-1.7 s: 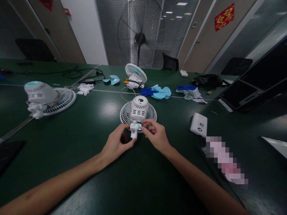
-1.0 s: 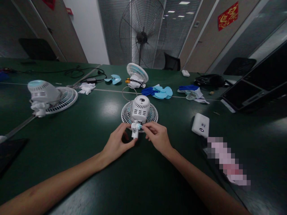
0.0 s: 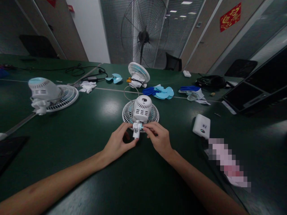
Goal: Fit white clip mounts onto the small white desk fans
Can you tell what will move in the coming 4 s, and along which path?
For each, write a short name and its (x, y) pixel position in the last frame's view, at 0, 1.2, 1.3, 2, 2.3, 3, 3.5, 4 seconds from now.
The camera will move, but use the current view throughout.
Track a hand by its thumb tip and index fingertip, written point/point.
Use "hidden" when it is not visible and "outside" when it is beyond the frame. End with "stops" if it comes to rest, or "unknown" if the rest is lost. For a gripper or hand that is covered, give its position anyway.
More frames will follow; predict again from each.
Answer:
light blue knob screw: (141, 127) (142, 126) (142, 127) (142, 127) (142, 127) (141, 127) (140, 126) (131, 122)
left hand: (137, 139)/(135, 128) (137, 139)/(135, 128) (137, 139)/(135, 128) (137, 139)/(135, 128) (137, 139)/(136, 128) (137, 139)/(136, 128) (136, 139)/(135, 128) (133, 130)/(135, 119)
right hand: (145, 129)/(142, 128) (151, 132)/(143, 130) stops

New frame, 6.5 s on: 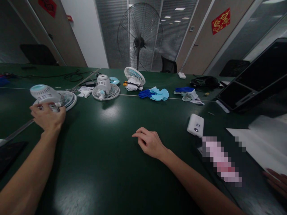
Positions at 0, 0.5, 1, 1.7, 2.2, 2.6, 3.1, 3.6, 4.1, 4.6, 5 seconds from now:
small white desk fan with blue motor cap: (53, 99) (53, 98) (53, 109) (126, 137) (142, 135) stops
white U-shaped clip mount: hidden hidden (122, 102) (122, 102) (122, 102) (122, 102) (125, 102) (129, 154) (124, 176) (123, 168) (129, 172)
white knob screw: hidden hidden (89, 101) (89, 101) (89, 101) hidden hidden hidden hidden (127, 192) (152, 146)
left hand: (62, 107)/(51, 103) (60, 106)/(55, 104) (68, 105)/(71, 109) (118, 154)/(118, 162) (114, 117)/(121, 117) (102, 105)/(101, 104) (128, 105)/(125, 100) (118, 149)/(129, 149) (114, 166)/(130, 174) (117, 158)/(129, 165) (128, 164)/(137, 171)
right hand: (139, 139)/(132, 136) (139, 139)/(133, 136) (139, 138)/(133, 136) (154, 128)/(147, 129) (161, 123)/(156, 123) (161, 122)/(155, 123) (160, 123)/(155, 123) (148, 164)/(143, 158) (130, 192)/(128, 194) (135, 191)/(133, 187) (153, 150)/(154, 146)

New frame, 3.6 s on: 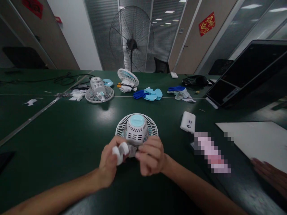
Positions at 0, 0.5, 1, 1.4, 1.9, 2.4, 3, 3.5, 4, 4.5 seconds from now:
small white desk fan with blue motor cap: (137, 133) (137, 133) (137, 133) (137, 133) (137, 133) (137, 132) (137, 131) (136, 130) (136, 130) (139, 122)
white U-shaped clip mount: (120, 153) (117, 175) (117, 168) (123, 171) (128, 164) (126, 156) (125, 155) (123, 153) (125, 154) (130, 142)
white knob screw: hidden hidden (122, 191) (145, 144) (140, 147) (140, 152) (137, 153) (132, 152) (130, 148) (135, 139)
left hand: (112, 150)/(124, 149) (108, 167)/(126, 173) (113, 159)/(125, 165) (124, 164)/(133, 170) (126, 161)/(133, 167) (120, 155)/(125, 150) (121, 159)/(124, 148) (121, 161)/(123, 147) (127, 161)/(128, 146) (134, 152)/(134, 137)
right hand: (143, 162)/(137, 157) (126, 192)/(124, 194) (131, 190)/(129, 187) (147, 148)/(148, 144) (143, 154)/(144, 148) (144, 158)/(138, 150) (139, 160)/(135, 154) (138, 157)/(134, 150) (139, 156)/(132, 155) (141, 140)/(141, 139)

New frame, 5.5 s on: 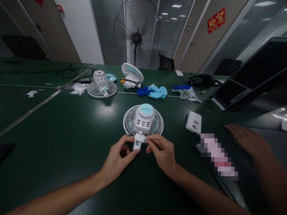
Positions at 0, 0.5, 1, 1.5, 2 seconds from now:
left hand: (138, 150)/(135, 142) (139, 144)/(135, 142) stops

